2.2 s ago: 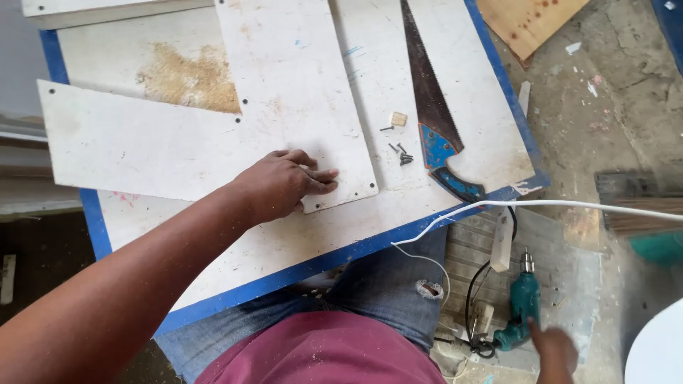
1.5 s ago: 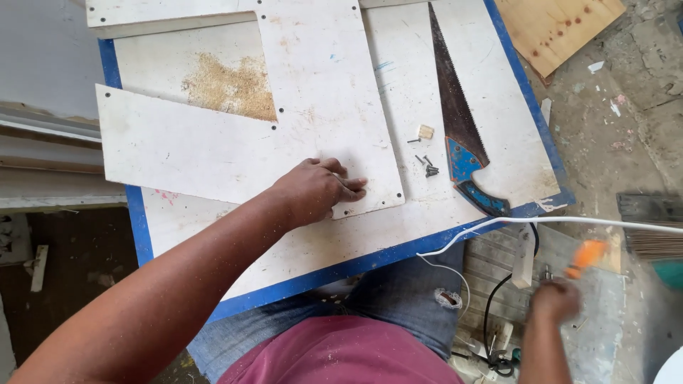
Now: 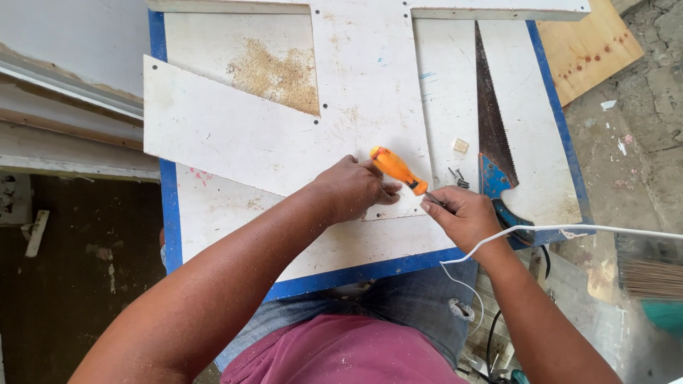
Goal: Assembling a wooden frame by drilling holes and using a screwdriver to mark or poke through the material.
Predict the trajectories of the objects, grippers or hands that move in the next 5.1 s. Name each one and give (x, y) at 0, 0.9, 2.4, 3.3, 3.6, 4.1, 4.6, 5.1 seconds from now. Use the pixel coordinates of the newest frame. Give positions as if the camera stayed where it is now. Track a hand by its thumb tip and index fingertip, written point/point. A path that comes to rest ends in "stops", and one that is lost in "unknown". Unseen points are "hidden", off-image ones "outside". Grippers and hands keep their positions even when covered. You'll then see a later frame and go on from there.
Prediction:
orange-handled screwdriver: (408, 179) (413, 174) (411, 180) (490, 156) (483, 162) (480, 180) (480, 178) (482, 163)
left hand: (363, 208)/(393, 197) (365, 208)/(394, 198) (363, 208)/(393, 196) (362, 210)/(396, 194) (366, 203)/(406, 203) stops
right hand: (427, 206)/(426, 201) (429, 208)/(430, 196) (417, 209)/(416, 207) (457, 178)/(451, 167) (447, 180)/(447, 177) (445, 190)/(446, 189) (440, 199)/(431, 186) (469, 177)/(495, 119)

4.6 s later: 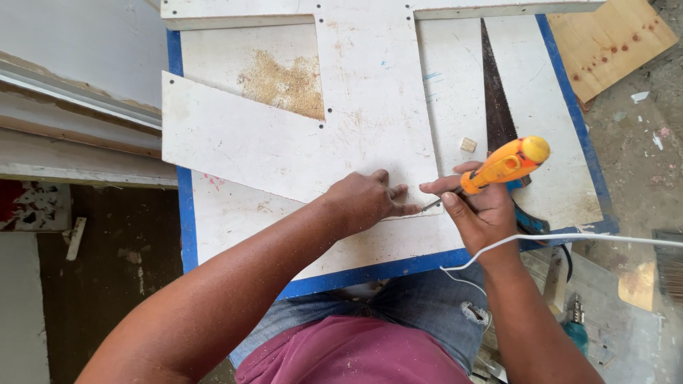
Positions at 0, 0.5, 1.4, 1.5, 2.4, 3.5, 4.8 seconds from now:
orange-handled screwdriver: (483, 176) (481, 160) (495, 171) (496, 172) (492, 178) (488, 174) (478, 181)
right hand: (444, 198)/(434, 185) (469, 174)/(490, 117) (482, 181)/(510, 142) (482, 182)/(510, 144) (472, 189)/(508, 156) (494, 183)/(547, 145) (509, 191)/(488, 132)

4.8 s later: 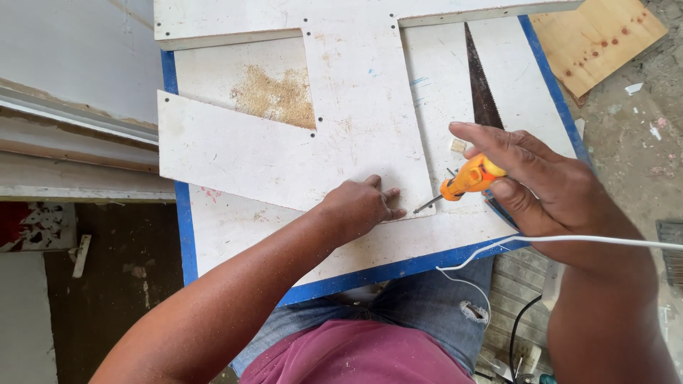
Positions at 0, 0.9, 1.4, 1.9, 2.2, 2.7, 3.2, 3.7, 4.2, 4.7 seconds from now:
orange-handled screwdriver: (463, 182) (477, 185) (482, 192) (474, 183) (468, 187) (481, 200) (463, 198) (477, 199) (447, 195) (469, 187)
small dark screw: (416, 211) (421, 215) (423, 221) (420, 216) (420, 223) (420, 223) (413, 220) (419, 225) stops
left hand: (373, 214)/(403, 214) (372, 219)/(402, 215) (370, 236)/(401, 214) (393, 245)/(412, 208) (391, 245)/(410, 214) (388, 246)/(409, 218) (387, 238)/(407, 212) (392, 244)/(409, 215) stops
right hand: (495, 191)/(469, 135) (486, 182)/(478, 151) (494, 186)/(466, 163) (457, 164)/(471, 147) (487, 189)/(470, 131) (489, 197)/(484, 174) (491, 207)/(458, 179) (516, 178)/(484, 166) (476, 176)/(429, 176) (454, 193)/(437, 160)

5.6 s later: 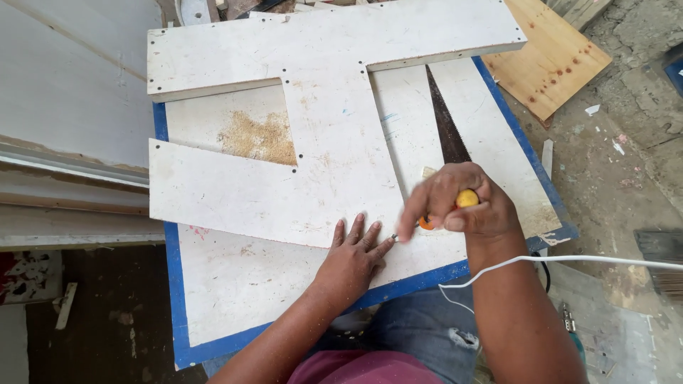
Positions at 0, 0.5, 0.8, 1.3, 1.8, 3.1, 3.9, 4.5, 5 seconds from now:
orange-handled screwdriver: (435, 215) (416, 212) (433, 218) (426, 220) (416, 219) (431, 212) (425, 221) stops
right hand: (447, 230)/(436, 231) (430, 190)/(394, 204) (437, 228)/(415, 239) (430, 212)/(400, 224) (404, 203)/(397, 223) (439, 194)/(407, 143) (421, 230)/(387, 233) (413, 240)/(368, 242) (424, 207)/(375, 157)

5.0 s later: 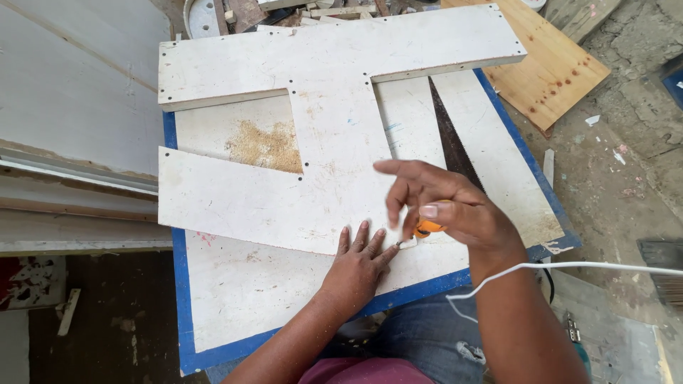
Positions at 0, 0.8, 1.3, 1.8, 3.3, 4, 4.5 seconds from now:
orange-handled screwdriver: (427, 226) (427, 219) (429, 216) (425, 208) (430, 217) (434, 220) (428, 220)
right hand: (428, 213)/(378, 165) (427, 187)/(393, 174) (434, 205)/(394, 196) (455, 153)/(407, 156) (440, 191)/(407, 164) (444, 206)/(396, 199) (431, 196)/(396, 184)

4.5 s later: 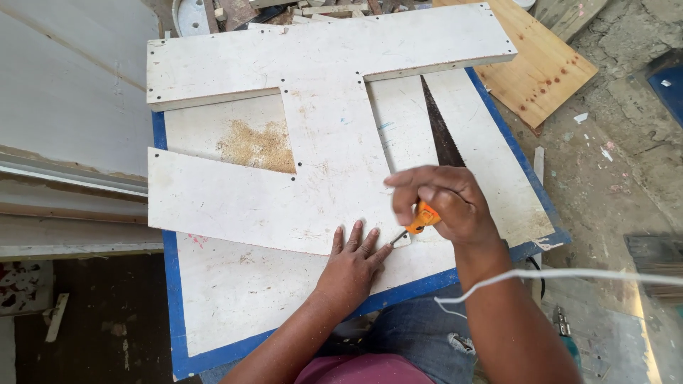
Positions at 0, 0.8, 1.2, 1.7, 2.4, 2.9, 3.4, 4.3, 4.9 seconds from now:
orange-handled screwdriver: (422, 219) (426, 216) (419, 216) (416, 203) (403, 211) (420, 214) (419, 207) (403, 214) (420, 206)
right hand: (424, 195)/(389, 184) (427, 194)/(384, 186) (425, 187)/(391, 178) (427, 166)/(404, 141) (384, 175)/(370, 159) (417, 197)/(383, 180) (423, 161)/(405, 141) (405, 170)/(383, 204) (451, 150)/(409, 143)

